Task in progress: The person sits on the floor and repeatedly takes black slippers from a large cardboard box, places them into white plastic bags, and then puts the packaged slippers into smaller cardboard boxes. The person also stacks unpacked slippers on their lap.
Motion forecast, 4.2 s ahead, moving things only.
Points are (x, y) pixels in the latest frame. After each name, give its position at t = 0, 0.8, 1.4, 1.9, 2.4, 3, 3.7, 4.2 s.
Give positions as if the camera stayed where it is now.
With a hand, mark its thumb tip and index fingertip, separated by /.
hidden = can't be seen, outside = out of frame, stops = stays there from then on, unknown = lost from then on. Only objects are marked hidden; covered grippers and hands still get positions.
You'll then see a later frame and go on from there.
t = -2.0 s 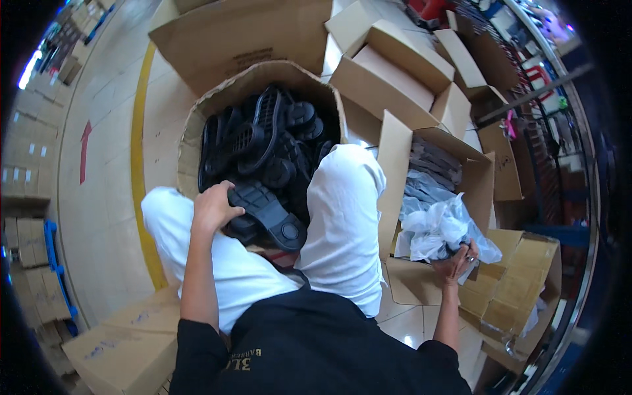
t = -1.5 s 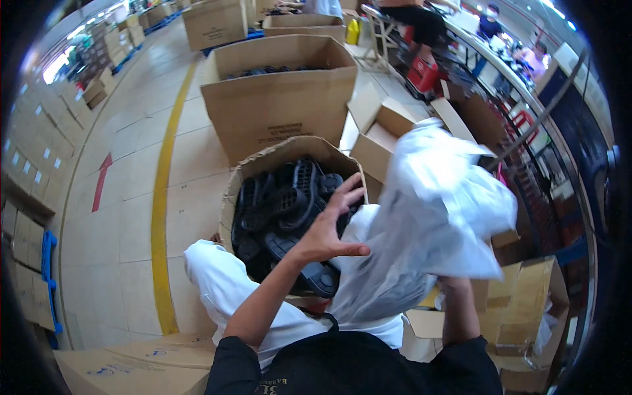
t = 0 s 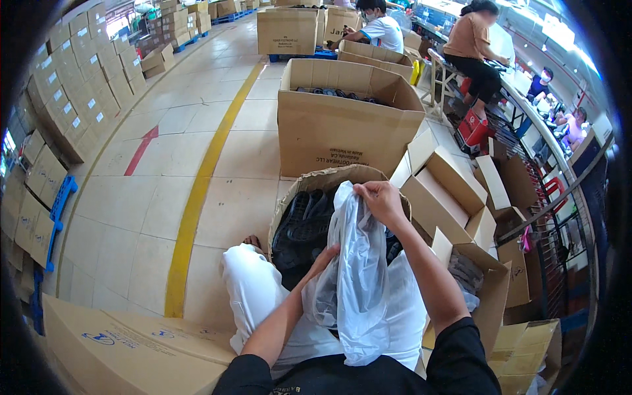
bunch of white plastic bags with soles: (351, 272) (302, 244) (340, 252) (333, 254) (322, 251) (349, 248) (364, 254) (344, 259)
left hand: (336, 243)/(351, 244) (269, 218)/(300, 202) (326, 227)/(344, 229) (321, 228)/(335, 225) (310, 223)/(333, 221) (320, 225)/(343, 228) (307, 222)/(325, 228) (317, 227)/(336, 229)
right hand: (357, 187)/(359, 189) (339, 292)/(317, 258) (371, 193)/(379, 192) (479, 110)/(469, 110) (345, 293)/(324, 282) (387, 220)/(386, 219) (417, 258)/(402, 225) (359, 257)/(355, 246)

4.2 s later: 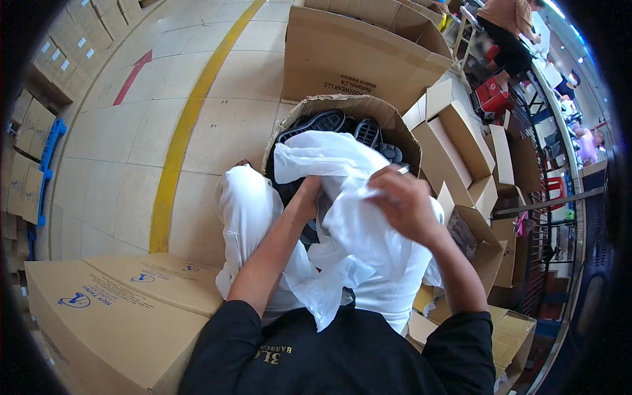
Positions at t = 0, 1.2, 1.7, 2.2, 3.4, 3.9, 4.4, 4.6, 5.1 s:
bunch of white plastic bags with soles: (351, 197) (371, 167) (405, 156) (399, 155) (434, 214) (425, 186) (445, 150) (477, 148) (483, 184)
single white plastic bag: (321, 286) (321, 286) (321, 286) (321, 286) (321, 286) (321, 286) (321, 286) (344, 268) (335, 220)
left hand: (322, 155)/(342, 160) (341, 177)/(330, 145) (359, 184)/(345, 155) (355, 186)/(340, 156) (364, 169)/(353, 144) (361, 203)/(358, 190) (364, 190)/(345, 161) (360, 254)/(331, 243) (342, 208)/(326, 192)
right hand: (371, 199)/(369, 186) (383, 137)/(385, 133) (455, 114)/(446, 120) (461, 104)/(444, 118) (454, 185)/(457, 193) (464, 149)/(436, 140) (492, 114)/(476, 122) (535, 122)/(528, 129) (553, 206)/(565, 206)

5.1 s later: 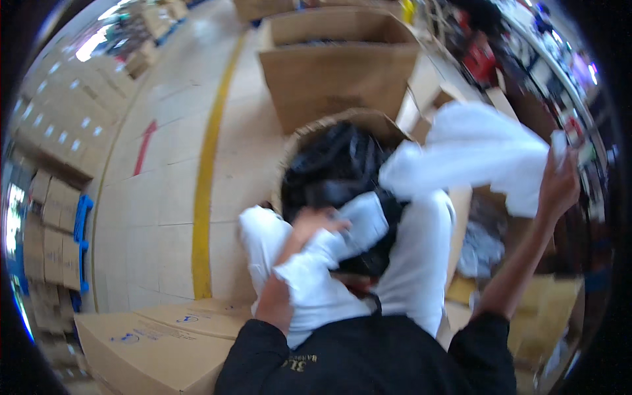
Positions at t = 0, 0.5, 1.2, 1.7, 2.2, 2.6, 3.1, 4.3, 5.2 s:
bunch of white plastic bags with soles: (474, 158) (447, 196) (316, 225) (375, 218) (494, 219) (566, 333) hidden hidden hidden
single white plastic bag: (331, 242) (336, 213) hidden hidden hidden hidden hidden hidden hidden
left hand: (347, 227)/(330, 216) (318, 192)/(325, 192) (327, 220)/(320, 210) (359, 193)/(350, 171) (392, 259)/(400, 237) (372, 238)/(375, 227) (333, 246)/(334, 225) (351, 170)/(349, 137) (307, 200)/(308, 194)
right hand: (553, 151)/(566, 144) (402, 218)/(404, 166) (384, 231)/(385, 227) (391, 233)/(392, 212) (481, 239)/(499, 221) (575, 323)/(578, 324) (469, 257)/(470, 238) (452, 279)/(476, 251) (448, 281)/(464, 252)

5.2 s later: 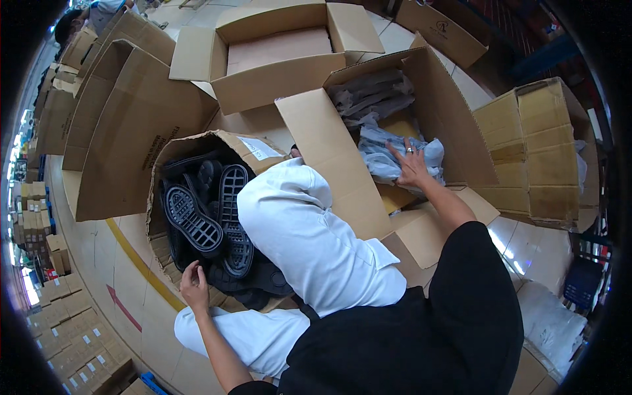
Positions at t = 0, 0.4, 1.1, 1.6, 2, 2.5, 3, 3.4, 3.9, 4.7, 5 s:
bundle of soles in white plastic bags: (397, 156) (404, 156) (261, 274) (213, 342) (233, 347) (208, 378) (213, 371) (205, 382) (213, 378) (206, 368) (200, 373)
left hand: (199, 269)/(196, 263) (195, 275)/(194, 272) (321, 291)/(277, 236) (207, 309)/(207, 259) (223, 311)/(223, 262) (224, 321)/(223, 278) (224, 319)/(223, 280) (225, 319)/(224, 283) (224, 319)/(225, 286) (228, 311)/(230, 281) (229, 302)/(233, 271)
right hand: (400, 180)/(390, 141) (404, 178)/(391, 151) (344, 302)/(376, 235) (212, 362)/(158, 272) (167, 323)/(169, 314) (220, 358)/(218, 343) (197, 326)/(194, 304) (152, 315)/(187, 311) (193, 356)/(200, 337) (171, 321)/(177, 306) (176, 351)/(195, 329)

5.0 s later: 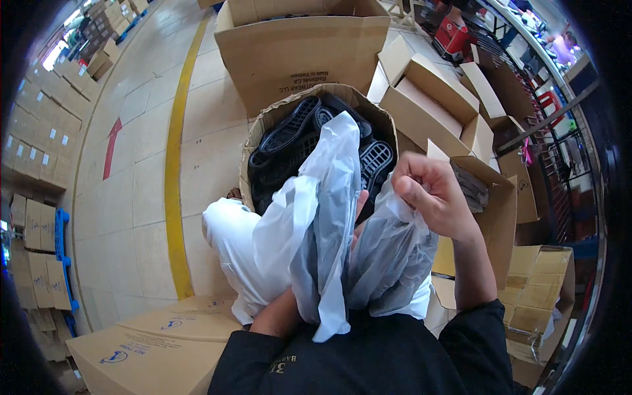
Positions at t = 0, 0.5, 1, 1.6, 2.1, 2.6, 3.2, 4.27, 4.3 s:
bundle of soles in white plastic bags: (336, 237) (331, 227) (312, 188) (309, 170) (331, 166) (316, 136) (312, 88) (293, 97) (296, 100)
left hand: (333, 217)/(345, 201) (319, 195)/(327, 182) (316, 165)/(307, 152) (309, 163)/(298, 149) (337, 208)/(299, 191) (358, 220)/(297, 193) (243, 121)/(235, 110) (286, 145)/(301, 145) (288, 146)/(304, 147)
right hand: (393, 186)/(393, 192) (377, 216)/(420, 213) (341, 183)/(374, 177) (328, 158)/(342, 176) (347, 103)/(357, 131) (341, 11)/(353, 45) outside/(337, 14) outside outside

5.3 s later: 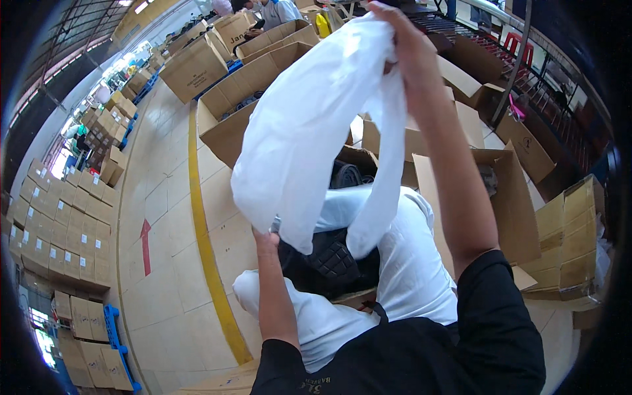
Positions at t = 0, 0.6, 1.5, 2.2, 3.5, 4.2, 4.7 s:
bundle of soles in white plastic bags: (316, 128) (421, 161) (334, 236) (280, 217) (317, 246) hidden hidden
left hand: (250, 207)/(261, 197) (290, 189)/(286, 190) (279, 159)/(269, 153) (230, 200)/(230, 189) (332, 242)/(320, 232) (351, 260)/(345, 244) (343, 269)/(320, 245)
right hand: (379, 12)/(367, 22) (492, 68)/(475, 69) (256, 150)/(287, 170) (311, 271)/(296, 238) (331, 295)/(324, 223) unknown

